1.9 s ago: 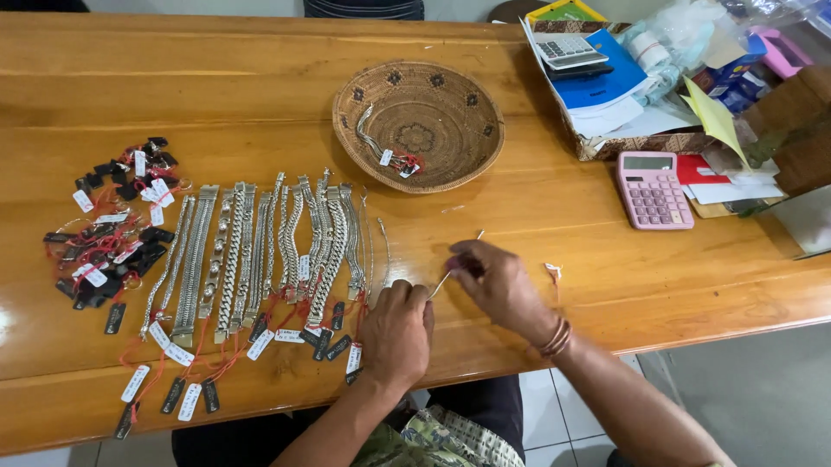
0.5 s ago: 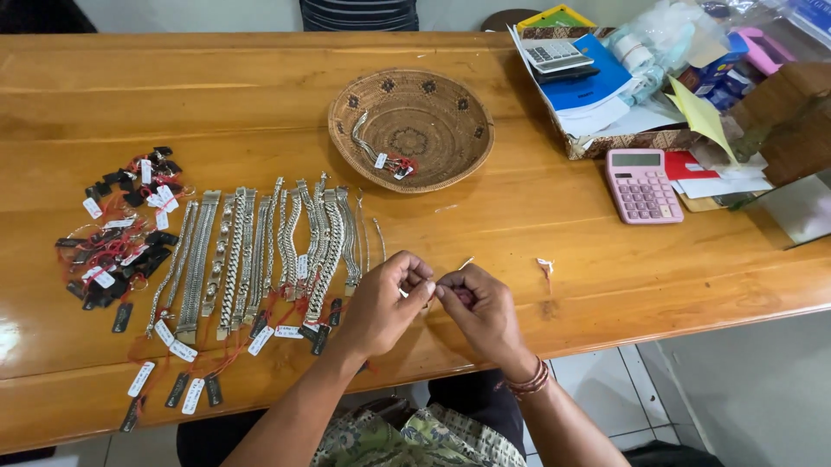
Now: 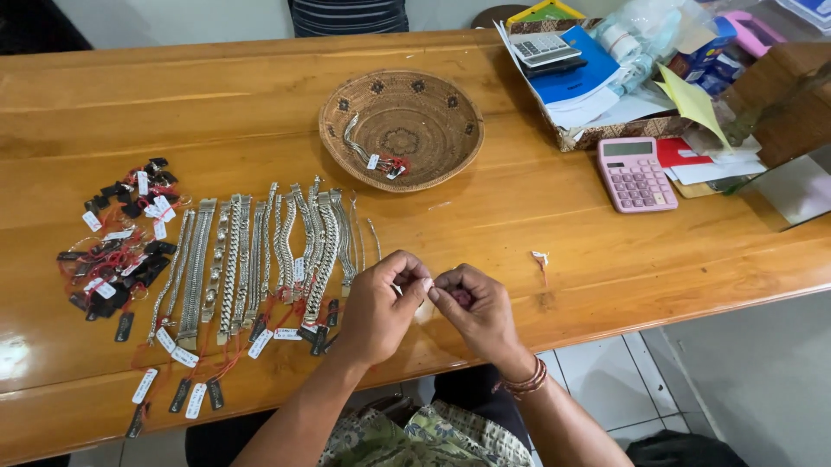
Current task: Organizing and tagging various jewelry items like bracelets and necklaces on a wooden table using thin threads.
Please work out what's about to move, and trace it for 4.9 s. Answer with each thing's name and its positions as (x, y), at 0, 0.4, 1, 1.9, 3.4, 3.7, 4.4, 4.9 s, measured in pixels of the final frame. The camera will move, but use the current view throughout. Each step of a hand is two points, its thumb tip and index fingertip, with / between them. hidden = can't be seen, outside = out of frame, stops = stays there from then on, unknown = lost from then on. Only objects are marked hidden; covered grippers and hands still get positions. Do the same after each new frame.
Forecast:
thin silver chain bracelet with tags: (430, 287) (435, 286) (444, 278) (428, 278) stops
left hand: (425, 279)/(425, 282) (422, 276)/(428, 269) (436, 287)/(437, 286) (420, 297)/(421, 297) (415, 303)/(420, 294) (414, 304)/(419, 296) (414, 302)/(419, 301) (402, 302)/(406, 299)
right hand: (430, 293)/(432, 292) (433, 295)/(436, 288) (455, 274)/(454, 276) (437, 277)/(435, 268) (452, 259)/(451, 254) (447, 261)/(445, 258) (442, 273)/(440, 269) (460, 250)/(457, 246)

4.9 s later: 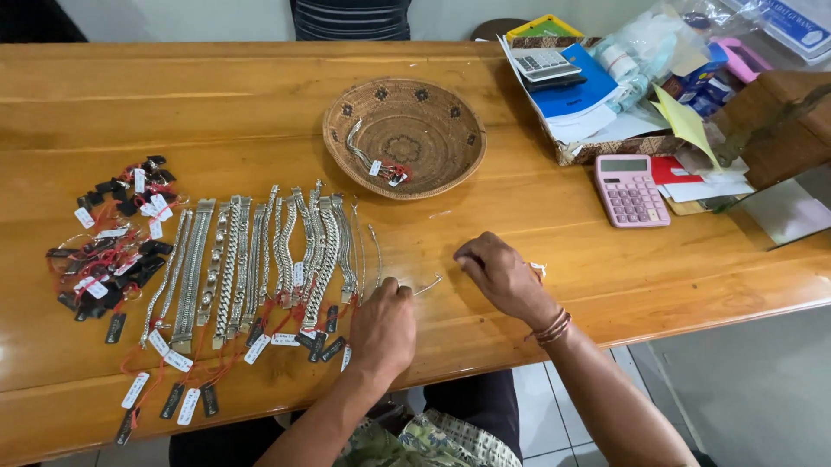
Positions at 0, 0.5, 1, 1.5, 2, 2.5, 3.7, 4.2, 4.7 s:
thin silver chain bracelet with tags: (426, 287) (422, 281) (415, 285) (421, 286) (421, 285) (423, 282) (422, 273) (408, 239) (401, 227)
left hand: (399, 310)/(403, 307) (406, 297)/(405, 289) (407, 300)/(409, 301) (406, 302)/(408, 303) (402, 304)/(406, 305) (400, 304)/(403, 302) (418, 245)/(421, 234) (400, 236)/(414, 243) (398, 231)/(414, 227)
right hand: (459, 259)/(456, 256) (436, 273)/(443, 272) (415, 293)/(410, 287) (438, 278)/(437, 278) (430, 273)/(430, 272) (458, 261)/(457, 259) (436, 264)/(438, 262) (419, 216)/(421, 214) (405, 224)/(405, 220)

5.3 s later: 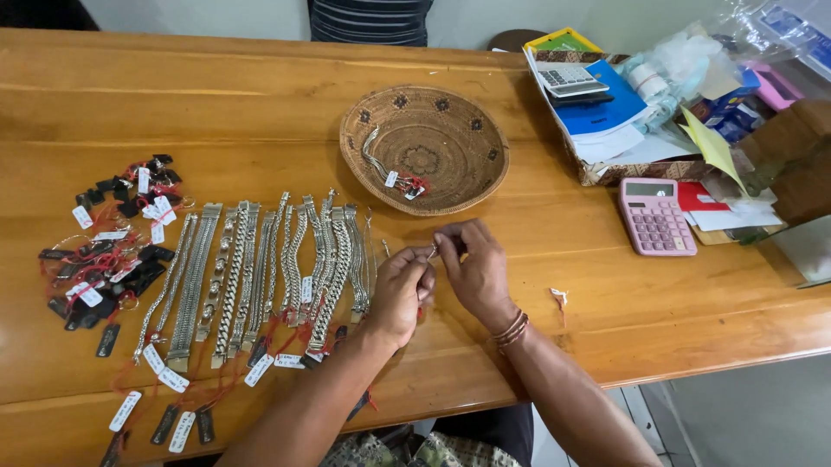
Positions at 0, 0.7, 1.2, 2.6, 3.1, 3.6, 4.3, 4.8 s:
thin silver chain bracelet with tags: (432, 252) (426, 256) (432, 259) (426, 259) (435, 269) (418, 276) (410, 246) (418, 276)
left hand: (426, 261)/(440, 253) (428, 260)/(436, 261) (435, 269)/(443, 268) (425, 271)/(439, 275) (426, 267)/(443, 278) (400, 244)/(430, 274) (413, 243)/(424, 222) (416, 303)/(418, 304)
right hand: (442, 235)/(441, 236) (435, 248)/(431, 251) (440, 243)/(439, 265) (429, 252)/(426, 252) (442, 240)/(437, 249) (425, 267)/(416, 254) (404, 293)/(414, 301) (423, 271)/(425, 276)

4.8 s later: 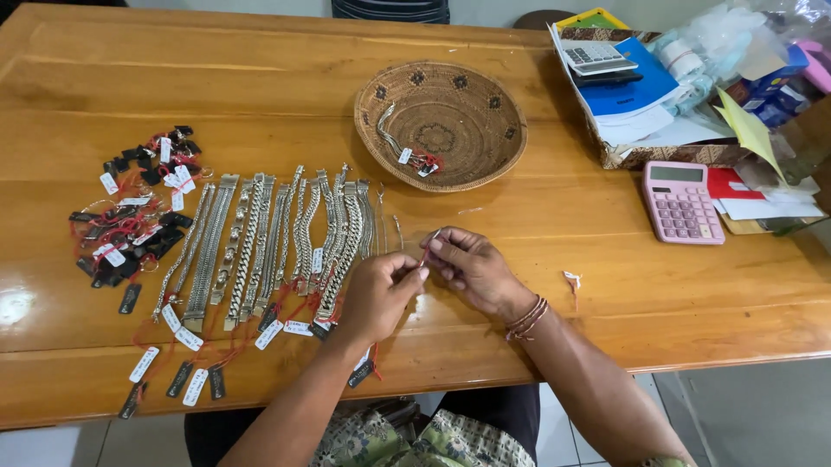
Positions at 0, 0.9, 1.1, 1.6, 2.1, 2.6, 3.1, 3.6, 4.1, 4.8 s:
thin silver chain bracelet with tags: (427, 248) (429, 252) (431, 252) (433, 250) (430, 251) (428, 259) (422, 260) (417, 283) (424, 303) (425, 314)
left hand: (424, 275)/(427, 276) (413, 290)/(420, 293) (412, 292)/(412, 292) (415, 316)/(415, 310) (412, 323)/(416, 332) (430, 295)/(431, 288) (426, 282)/(428, 283) (422, 282)/(420, 283) (428, 301)/(429, 309) (440, 312)/(445, 311)
right hand: (432, 243)/(435, 249) (433, 252)/(427, 248) (435, 248)/(431, 247) (439, 237)/(434, 241) (436, 241)/(434, 247) (431, 252)/(432, 260) (441, 261)/(429, 262) (423, 327)/(418, 330) (474, 313)/(466, 322) (483, 302)/(473, 315)

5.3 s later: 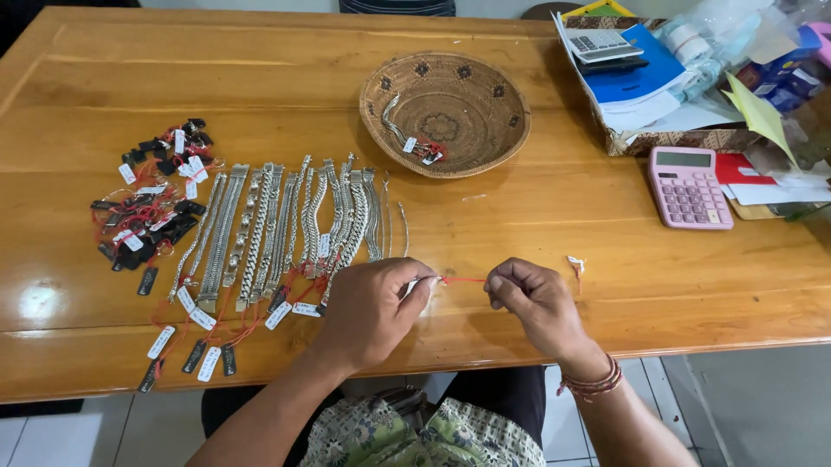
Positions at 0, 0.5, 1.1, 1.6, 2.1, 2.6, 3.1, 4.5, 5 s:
thin silver chain bracelet with tags: (428, 282) (451, 275) (430, 260) (412, 260) (409, 249) stops
thin silver chain bracelet with red thread: (392, 122) (392, 122) (392, 122) (392, 122) (392, 122) (392, 122) (400, 113) (527, 134) (538, 79)
silver chain bracelet with dark tag: (387, 115) (387, 115) (387, 115) (387, 115) (387, 115) (387, 115) (387, 115) (422, 148) (445, 145)
left hand: (428, 279)/(432, 282) (442, 267)/(436, 281) (410, 223)/(402, 237) (401, 218)/(403, 220) (413, 229)/(405, 203) (421, 240)/(411, 217) (398, 215)/(399, 194) (420, 174)/(438, 145) (442, 142)/(437, 161)
right hand: (494, 279)/(485, 289) (452, 278)/(446, 271) (436, 296)/(435, 298) (432, 288)/(432, 280) (405, 305)/(420, 306) (450, 135)/(447, 132) (402, 129)/(408, 130) (548, 112)/(546, 110) (563, 49)/(556, 51)

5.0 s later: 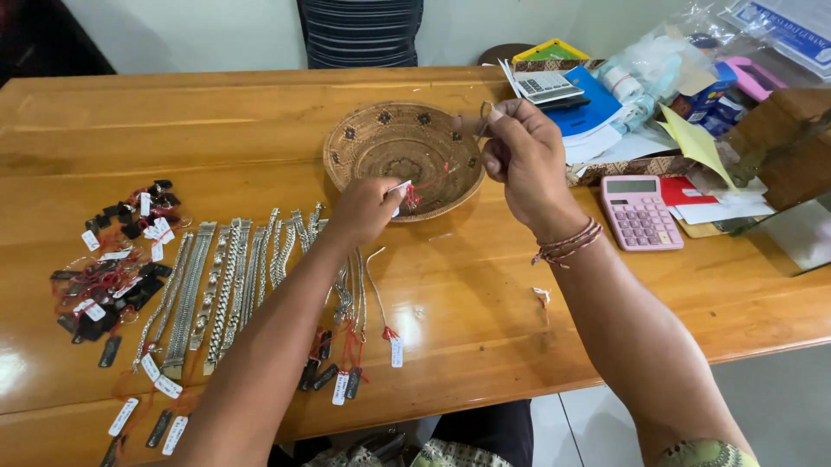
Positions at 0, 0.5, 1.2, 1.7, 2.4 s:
thin silver chain bracelet with red thread: (479, 135) (457, 127) (474, 141) (466, 197) (450, 302)
silver chain bracelet with dark tag: (405, 195) (397, 195) (386, 205) stops
left hand: (402, 192)/(399, 209) (385, 190)/(403, 178) (376, 175)/(398, 168) (474, 240)/(488, 227) (418, 348)/(413, 345)
right hand: (494, 113)/(489, 115) (469, 112)/(466, 114) (491, 96)/(497, 108) (478, 154)/(475, 157) (497, 297)/(477, 277)

